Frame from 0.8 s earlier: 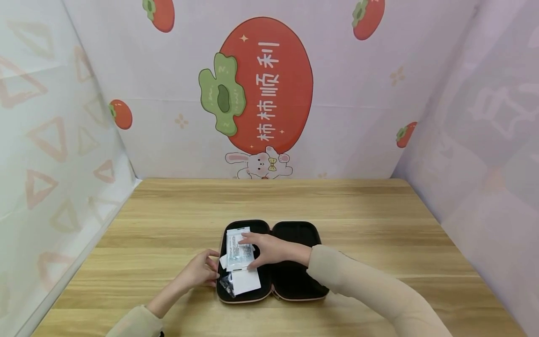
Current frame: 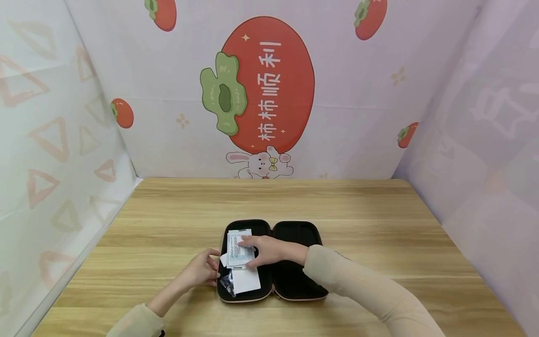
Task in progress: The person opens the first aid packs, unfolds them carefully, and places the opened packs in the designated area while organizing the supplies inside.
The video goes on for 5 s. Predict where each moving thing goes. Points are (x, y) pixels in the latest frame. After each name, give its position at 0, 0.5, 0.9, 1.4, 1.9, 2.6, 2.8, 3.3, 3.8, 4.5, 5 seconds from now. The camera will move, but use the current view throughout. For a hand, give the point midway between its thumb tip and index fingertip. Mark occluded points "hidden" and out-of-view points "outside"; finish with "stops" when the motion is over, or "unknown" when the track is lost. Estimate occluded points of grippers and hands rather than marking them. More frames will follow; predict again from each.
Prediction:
teal and white dressing packet: (241, 248) (241, 245) (244, 238) (262, 228) (292, 230) (317, 242) (317, 243) (314, 244) (309, 245) (302, 247) (293, 246)
right hand: (241, 257) (243, 252) (250, 241) (264, 219) (298, 217) (324, 229) (324, 231) (320, 233) (316, 234) (312, 238) (303, 237)

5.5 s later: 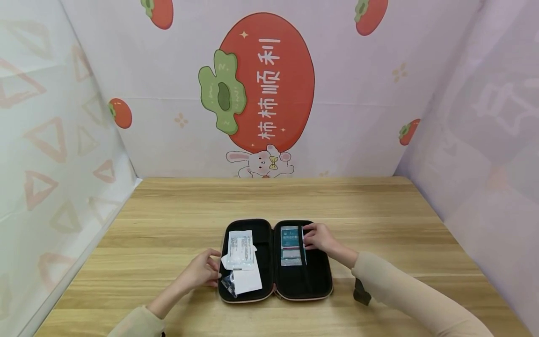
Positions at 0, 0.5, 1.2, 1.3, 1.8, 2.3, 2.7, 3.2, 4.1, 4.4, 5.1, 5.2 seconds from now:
right hand: (304, 236) (304, 236) (303, 232) (299, 231) (282, 237) (261, 253) (248, 261) (245, 263) (248, 262) (250, 262) (250, 254) (251, 251)

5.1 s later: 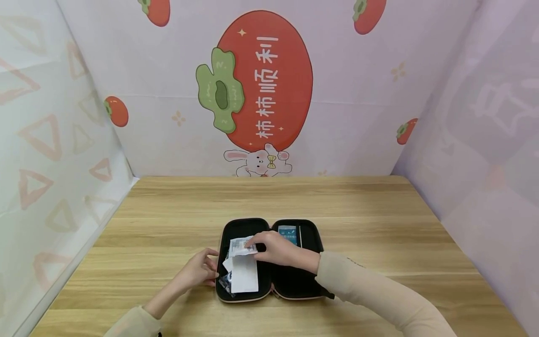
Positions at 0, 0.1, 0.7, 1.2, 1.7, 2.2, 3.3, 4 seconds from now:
teal and white dressing packet: (243, 246) (244, 245) (257, 230) (284, 232) (306, 236) (317, 243) (312, 245) (308, 246)
right hand: (248, 253) (249, 251) (262, 225) (289, 220) (315, 227) (324, 233) (319, 235) (315, 238)

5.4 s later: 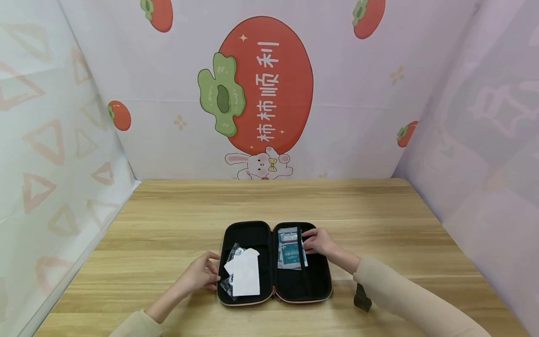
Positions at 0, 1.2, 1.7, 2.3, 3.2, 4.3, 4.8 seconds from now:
white packet with printed back: (246, 275) (246, 275) (246, 275) (246, 275) (245, 275) (245, 265) (247, 257)
right hand: (304, 243) (292, 246) (271, 260) (251, 273) (244, 281) (246, 272) (255, 256)

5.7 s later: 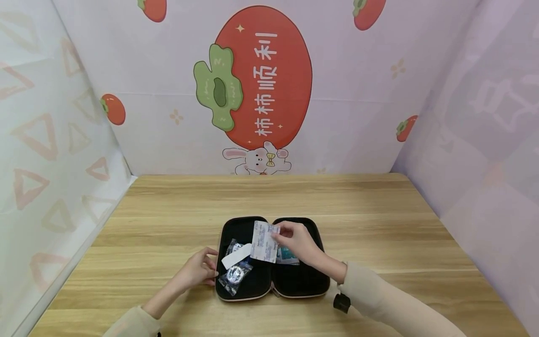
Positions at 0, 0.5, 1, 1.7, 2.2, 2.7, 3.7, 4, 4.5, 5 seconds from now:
white packet with printed back: (265, 242) (285, 241) (302, 241) (316, 253) (315, 260) (315, 263) (300, 271) (296, 273) (292, 273) (291, 271)
right hand: (272, 235) (288, 231) (310, 231) (323, 241) (323, 249) (322, 252) (311, 259) (307, 262) (303, 262) (303, 258)

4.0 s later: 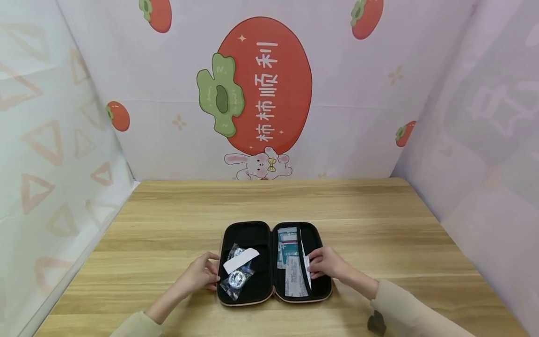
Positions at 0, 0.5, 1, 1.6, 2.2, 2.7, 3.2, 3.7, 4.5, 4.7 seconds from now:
right hand: (308, 266) (305, 266) (304, 262) (308, 257) (291, 255) (271, 253) (256, 254) (247, 261) (243, 263) (242, 263)

